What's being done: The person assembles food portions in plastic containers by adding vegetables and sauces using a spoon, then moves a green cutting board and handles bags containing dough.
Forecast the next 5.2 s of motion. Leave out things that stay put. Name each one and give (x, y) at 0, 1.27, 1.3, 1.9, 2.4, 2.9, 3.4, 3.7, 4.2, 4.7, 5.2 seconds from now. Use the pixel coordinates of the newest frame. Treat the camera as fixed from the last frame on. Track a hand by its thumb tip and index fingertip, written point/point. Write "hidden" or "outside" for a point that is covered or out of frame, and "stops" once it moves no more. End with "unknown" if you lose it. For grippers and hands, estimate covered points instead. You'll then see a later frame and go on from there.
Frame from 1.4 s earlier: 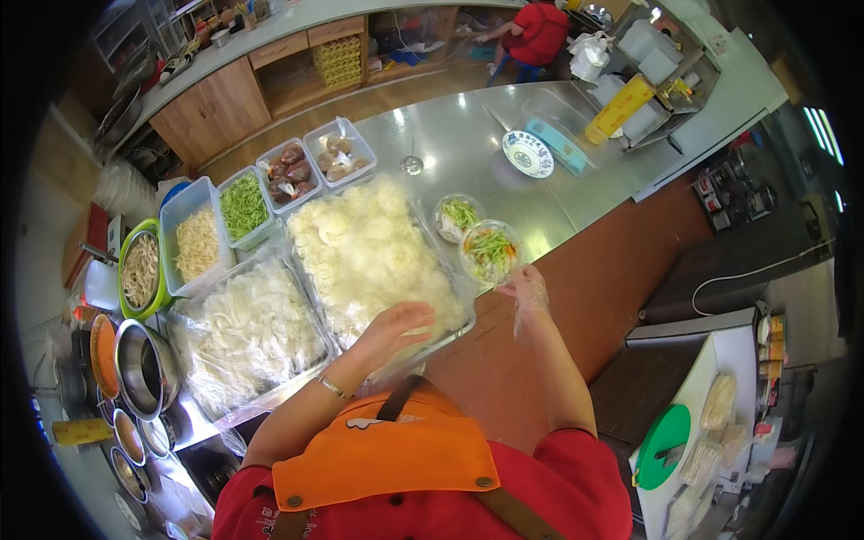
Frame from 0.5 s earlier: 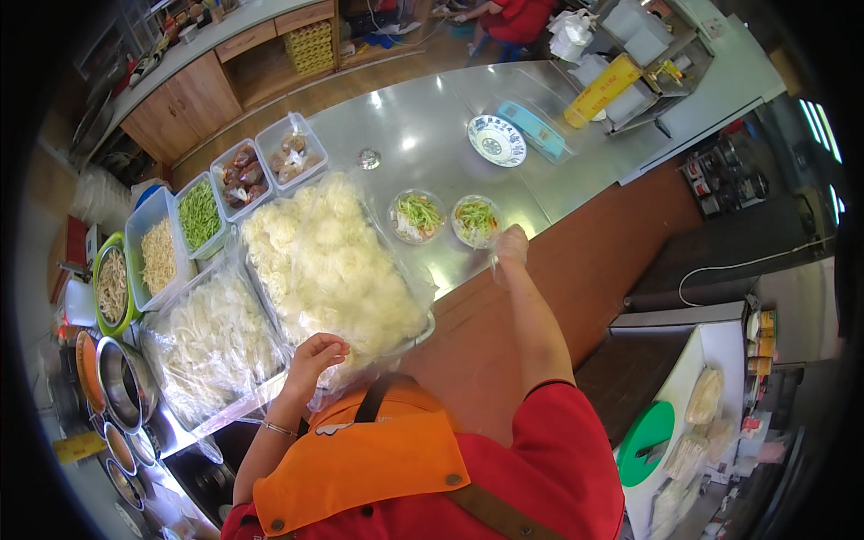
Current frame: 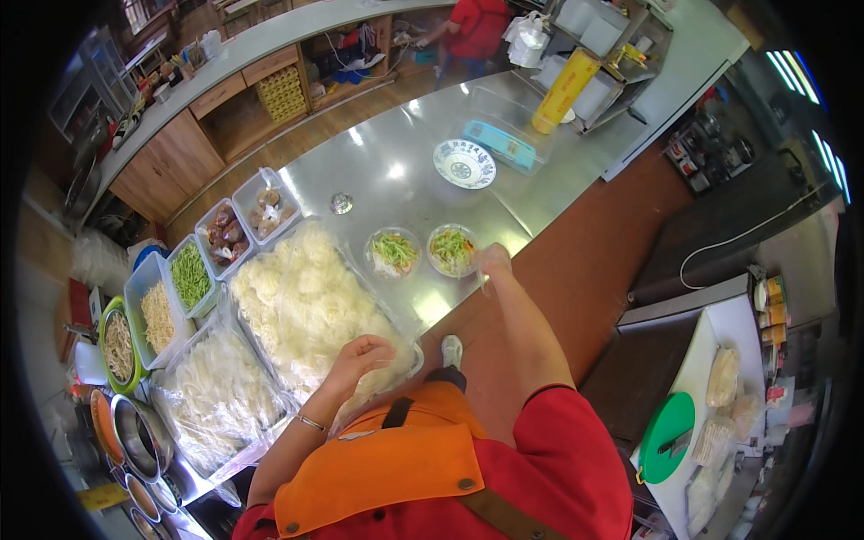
clear tub of noodles with greens and red sauce: (452, 250) (436, 262) (436, 261) (434, 261) (434, 262) (434, 261) (436, 257) (436, 250) (440, 225) (383, 197) (387, 192)
empty clear plastic container: hidden hidden hidden hidden hidden hidden hidden hidden hidden (472, 246) (452, 255)
left hand: (384, 347)/(388, 343) (413, 278)/(404, 276) (412, 278)/(404, 277) (407, 274)/(403, 276) (399, 272)/(397, 274) (406, 270)/(403, 271) (407, 270)/(403, 267) (408, 260)/(399, 258) (409, 246)/(405, 244) (363, 209)/(356, 209) (424, 238)/(400, 234)
right hand: (476, 255)/(486, 258) (454, 249)/(455, 248) (455, 249)/(456, 248) (456, 249)/(457, 245) (458, 246)/(457, 244) (455, 247)/(455, 242) (456, 244)/(456, 240) (460, 238)/(459, 232) (483, 216)/(479, 223) (482, 238)/(493, 221) (471, 239)/(463, 236)

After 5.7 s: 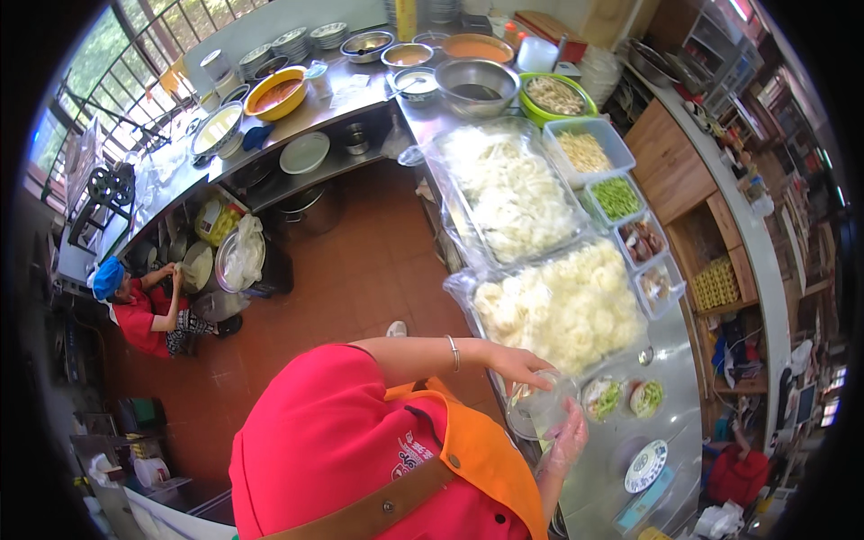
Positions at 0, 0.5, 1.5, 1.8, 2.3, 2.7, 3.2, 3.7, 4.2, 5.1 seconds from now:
empty clear plastic container: (541, 404) (533, 192) hidden hidden hidden hidden hidden hidden hidden hidden
clear plastic cover sheet: (502, 192) (502, 192) (502, 192) (502, 192) (502, 192) (502, 192) (502, 192) (506, 193) (498, 213) (530, 220)
left hand: (549, 386)/(553, 376) (418, 212)/(426, 215) (414, 82)/(417, 80) (421, 110)/(423, 114) (471, 115)/(466, 114) (457, 177)/(460, 174) (489, 54)/(480, 54) (556, 139)/(565, 145) (571, 249)/(571, 257) (593, 237)/(604, 243)
right hand: (575, 408)/(569, 401) (546, 217)/(547, 221) (475, 50)/(465, 57) (438, 103)/(436, 108) (460, 145)/(461, 149) (482, 193)/(472, 189) (430, 108)/(458, 89) (464, 272)/(475, 280) (469, 252)/(492, 266) (400, 325)/(396, 328)

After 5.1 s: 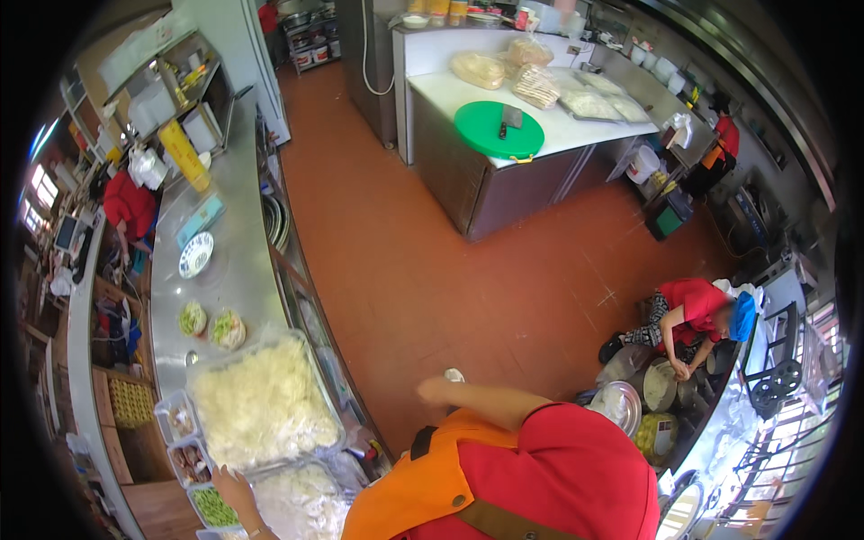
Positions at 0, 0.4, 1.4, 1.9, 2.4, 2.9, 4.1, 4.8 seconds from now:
round green cutting board: (498, 130) (498, 130) (498, 130) (498, 130) (498, 128) (498, 131) (512, 183) (574, 400)
cleaver with dark handle: (509, 120) (509, 120) (509, 120) (509, 120) (517, 118) (525, 106) (525, 106) hidden
left hand: (235, 477)/(225, 469) (325, 352)/(320, 338) (433, 170)/(437, 167) (447, 168)/(447, 161) (453, 136)/(448, 146) (453, 140)/(451, 147) (485, 139)/(485, 154) (583, 350)/(577, 357)
right hand: (420, 402)/(425, 398) (495, 351)/(494, 350) (501, 288)/(501, 296) (489, 149)/(502, 149) (518, 151)/(529, 152) (546, 130)/(552, 128) (506, 246)/(512, 246) (496, 442)/(504, 443)

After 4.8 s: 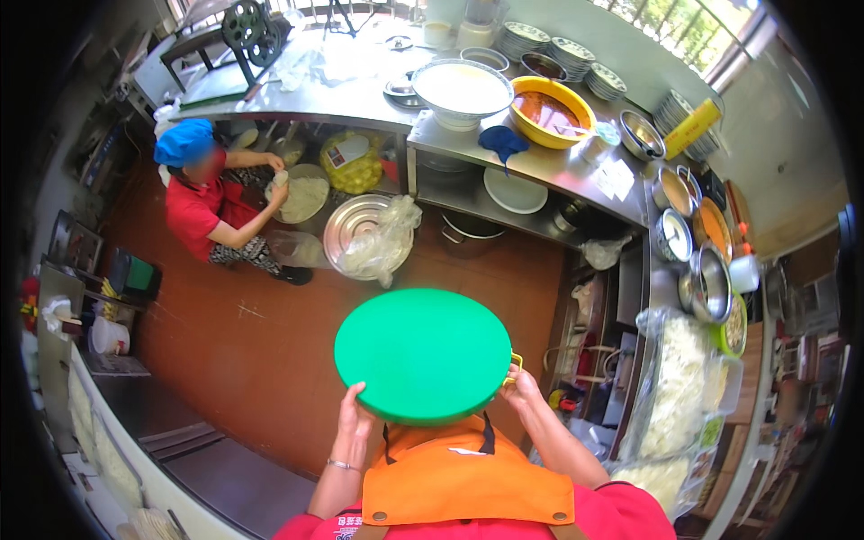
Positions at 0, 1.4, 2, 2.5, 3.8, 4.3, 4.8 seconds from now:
round green cutting board: (423, 354) (454, 223) (455, 225) (458, 222) (462, 189) stops
white plastic bowl: (514, 189) (517, 186) (539, 180) stops
dark round steel pot lid: hidden (439, 160) (439, 160) (439, 160) (456, 179) stops
left hand: (362, 382)/(367, 371) (449, 266)/(442, 266) (458, 266)/(452, 266) (459, 260)/(454, 260) (439, 202)/(436, 211) (453, 218)/(441, 225) (464, 317)/(469, 317)
right hand: (504, 369)/(497, 359) (550, 218)/(545, 225) (563, 201)/(562, 205) (514, 181)/(513, 184) (512, 200)/(510, 199) (508, 191)/(504, 195) (488, 259)/(488, 262)

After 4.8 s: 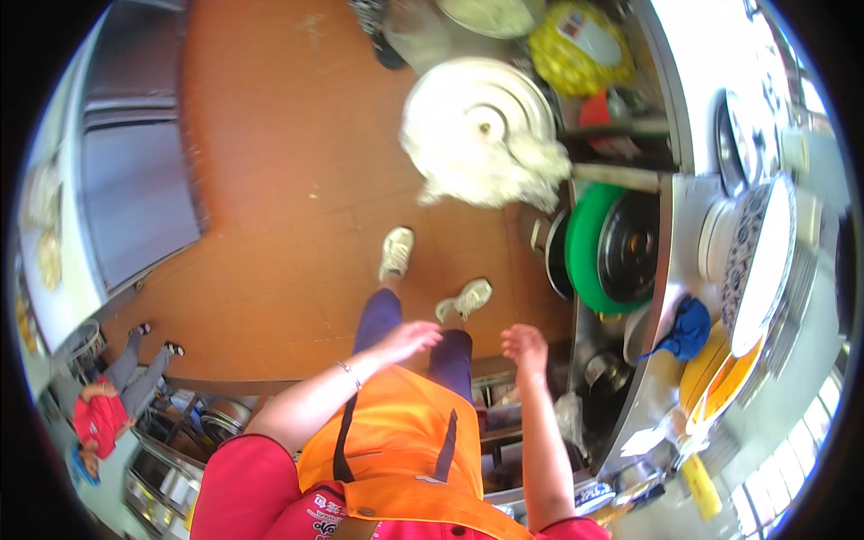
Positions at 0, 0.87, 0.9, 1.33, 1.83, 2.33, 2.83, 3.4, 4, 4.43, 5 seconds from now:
large crumpled clear plastic bag: (473, 171) (473, 171) (473, 171) (457, 163) (458, 187) (451, 194) (443, 166) (361, 270) (382, 306) (352, 333) (290, 443)
small crumpled clear plastic bag: (539, 157) (539, 157) (539, 157) (534, 157) hidden hidden hidden (621, 104) hidden hidden hidden
left hand: (432, 331)/(438, 329) (330, 364)/(326, 339) (333, 361)/(327, 333) (430, 201)/(429, 142) (449, 167)/(453, 168) (417, 158)/(428, 153) (431, 149)/(421, 138) (356, 253)/(350, 245) (369, 297)/(363, 288) (332, 337)/(321, 325) (283, 451)/(275, 452)
right hand: (519, 329)/(516, 326) (463, 298)/(481, 274) (470, 282)/(487, 257) (508, 204)/(531, 144) (475, 189)/(489, 161) (487, 165)/(493, 149) (463, 153)/(472, 136) (626, 91)/(631, 89) (559, 121)/(563, 118) (488, 163)/(496, 165) (264, 286)/(277, 266)

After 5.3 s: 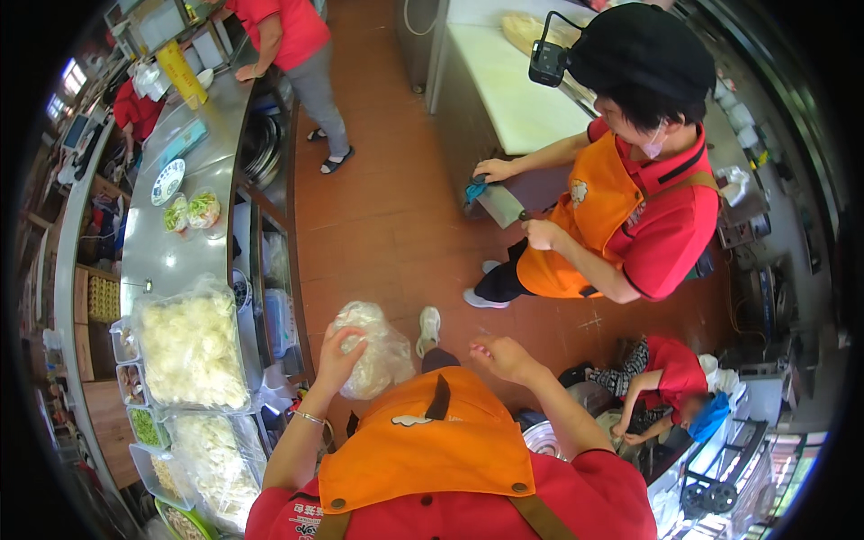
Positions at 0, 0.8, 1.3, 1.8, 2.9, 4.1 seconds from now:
large crumpled clear plastic bag: (370, 351) (328, 154) (354, 36) (366, 10) outside outside
left hand: (364, 344)/(360, 336) (316, 148)/(313, 143) (345, 34)/(345, 33) (362, 7)/(359, 7) outside outside
right hand: (476, 353)/(475, 345) (431, 167)/(428, 166) (369, 55)/(385, 55) (365, 13)/(371, 10) outside outside

